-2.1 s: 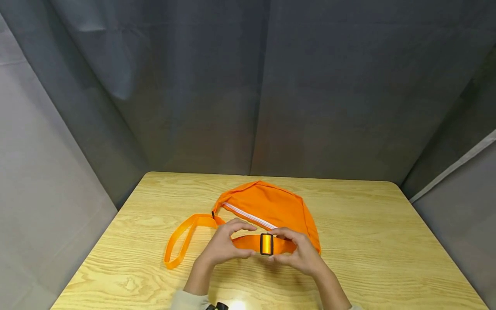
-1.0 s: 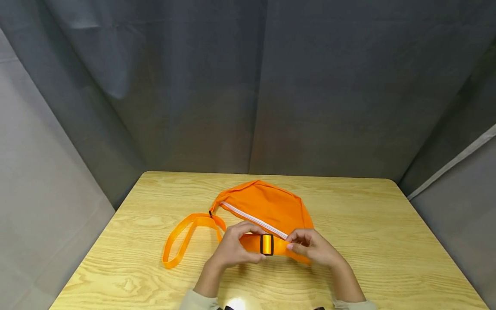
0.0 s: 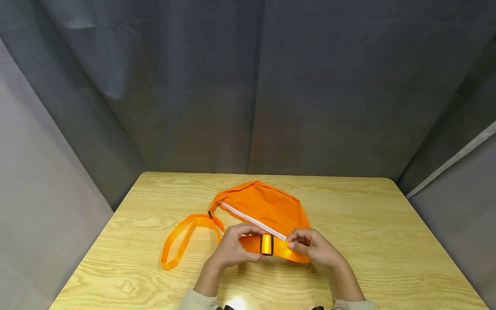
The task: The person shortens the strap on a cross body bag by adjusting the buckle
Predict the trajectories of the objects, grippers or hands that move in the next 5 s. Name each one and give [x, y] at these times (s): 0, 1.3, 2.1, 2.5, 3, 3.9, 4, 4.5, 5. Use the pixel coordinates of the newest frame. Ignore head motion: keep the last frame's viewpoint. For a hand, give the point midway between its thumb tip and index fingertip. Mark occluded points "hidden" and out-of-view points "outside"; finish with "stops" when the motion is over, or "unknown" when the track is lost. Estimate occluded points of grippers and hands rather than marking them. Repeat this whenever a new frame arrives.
left hand: [272, 243] [274, 243] [271, 241] [263, 241] [262, 241] [255, 241] [260, 240] [255, 240] [267, 237]
right hand: [295, 242] [283, 240] stops

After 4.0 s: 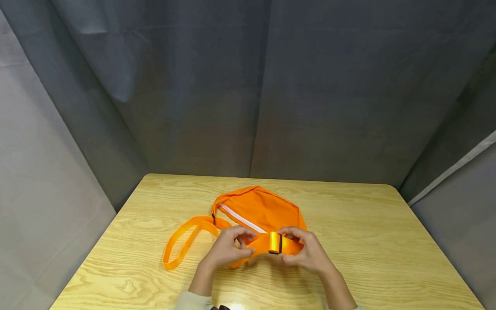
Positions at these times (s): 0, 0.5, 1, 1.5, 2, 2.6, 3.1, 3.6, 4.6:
left hand: [262, 242] [257, 241] [270, 239] [264, 240] [269, 239] [262, 240] [266, 245] [263, 247] [226, 206]
right hand: [285, 243] [288, 244] [285, 245] [286, 245] [283, 245] [286, 245] [291, 248] [291, 253] [272, 249]

